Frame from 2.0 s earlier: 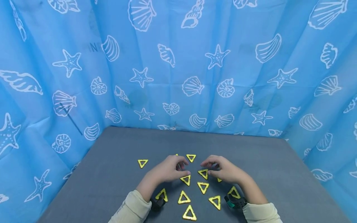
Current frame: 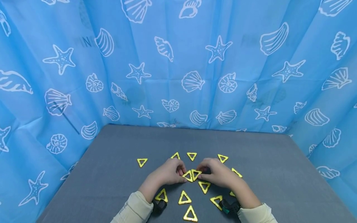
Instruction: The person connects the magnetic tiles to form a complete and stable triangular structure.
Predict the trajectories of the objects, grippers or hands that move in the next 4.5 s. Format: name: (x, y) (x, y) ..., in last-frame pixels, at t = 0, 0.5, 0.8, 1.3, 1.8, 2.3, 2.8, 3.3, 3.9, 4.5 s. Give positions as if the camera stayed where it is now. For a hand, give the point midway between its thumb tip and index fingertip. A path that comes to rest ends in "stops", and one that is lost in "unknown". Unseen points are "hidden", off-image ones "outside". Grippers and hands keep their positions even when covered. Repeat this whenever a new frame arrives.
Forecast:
yellow triangular magnetic tile: (176, 157) (176, 157) (176, 157) (176, 157) (176, 157) (174, 163) (174, 165) (177, 169) (182, 174) (182, 175)
left hand: (190, 178) (190, 178) (188, 172) (177, 155) (180, 163) (177, 168) (178, 164) (180, 169) (186, 173) (184, 173)

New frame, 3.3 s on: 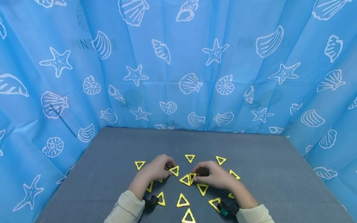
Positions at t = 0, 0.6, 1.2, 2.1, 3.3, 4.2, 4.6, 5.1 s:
yellow triangular magnetic tile: (175, 171) (180, 176) (180, 177) (184, 178) stops
left hand: (178, 171) (184, 175) (182, 176) (188, 177) stops
right hand: (196, 176) (196, 176) (195, 177) (194, 177) (191, 179) (191, 180) (198, 178) (207, 188)

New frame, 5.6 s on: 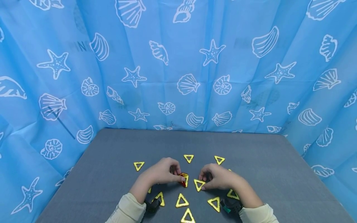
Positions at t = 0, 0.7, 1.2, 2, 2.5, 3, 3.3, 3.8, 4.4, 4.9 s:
yellow triangular magnetic tile: (199, 185) (195, 182) (194, 181) (192, 179) stops
left hand: (185, 178) (186, 180) (186, 180) (187, 181) (188, 180) (190, 179) (190, 179) (190, 179) (187, 175) (178, 170)
right hand: (204, 186) (200, 183) (199, 182) (195, 179) stops

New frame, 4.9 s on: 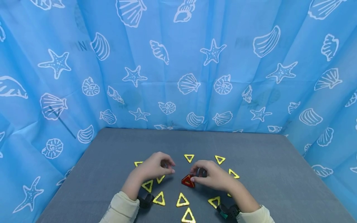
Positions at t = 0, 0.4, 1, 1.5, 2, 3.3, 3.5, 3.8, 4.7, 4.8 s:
yellow triangular magnetic tile: (160, 178) (160, 178) (160, 178) (160, 177) (162, 178) (168, 182) (170, 183) (172, 183) (176, 186) (176, 186)
yellow triangular magnetic tile: (182, 201) (182, 201) (182, 201) (182, 201) (182, 201) (186, 186) stops
left hand: (178, 170) (172, 170) (164, 175) (163, 176) (164, 178) (171, 183) (173, 184) (175, 185) (179, 187) unknown
right hand: (194, 177) (191, 180) (186, 189) (183, 196) (183, 199) (188, 187) (189, 188) stops

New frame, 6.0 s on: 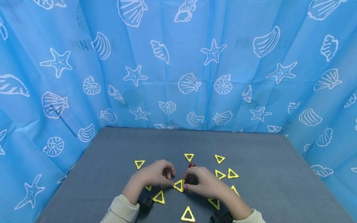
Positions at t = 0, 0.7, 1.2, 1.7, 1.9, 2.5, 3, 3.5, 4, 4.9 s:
yellow triangular magnetic tile: (139, 164) (139, 164) (139, 164) (141, 162) (144, 163) (158, 168) (172, 175) (177, 179) (178, 181) (177, 183)
left hand: (177, 181) (146, 158) (140, 162) (142, 163) (145, 162) (160, 166) (174, 173) (179, 177) (179, 181) (180, 183)

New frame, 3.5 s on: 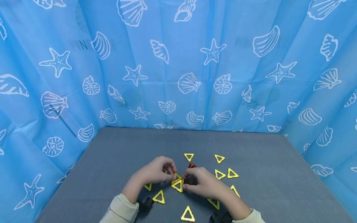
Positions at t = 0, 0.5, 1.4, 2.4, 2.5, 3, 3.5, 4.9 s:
yellow triangular magnetic tile: (148, 186) (148, 186) (148, 186) (148, 186) (147, 184) (151, 184) (159, 180) (167, 179)
left hand: (179, 176) (179, 181) (179, 183) (157, 179) (156, 180) (159, 181) (165, 178) (171, 174)

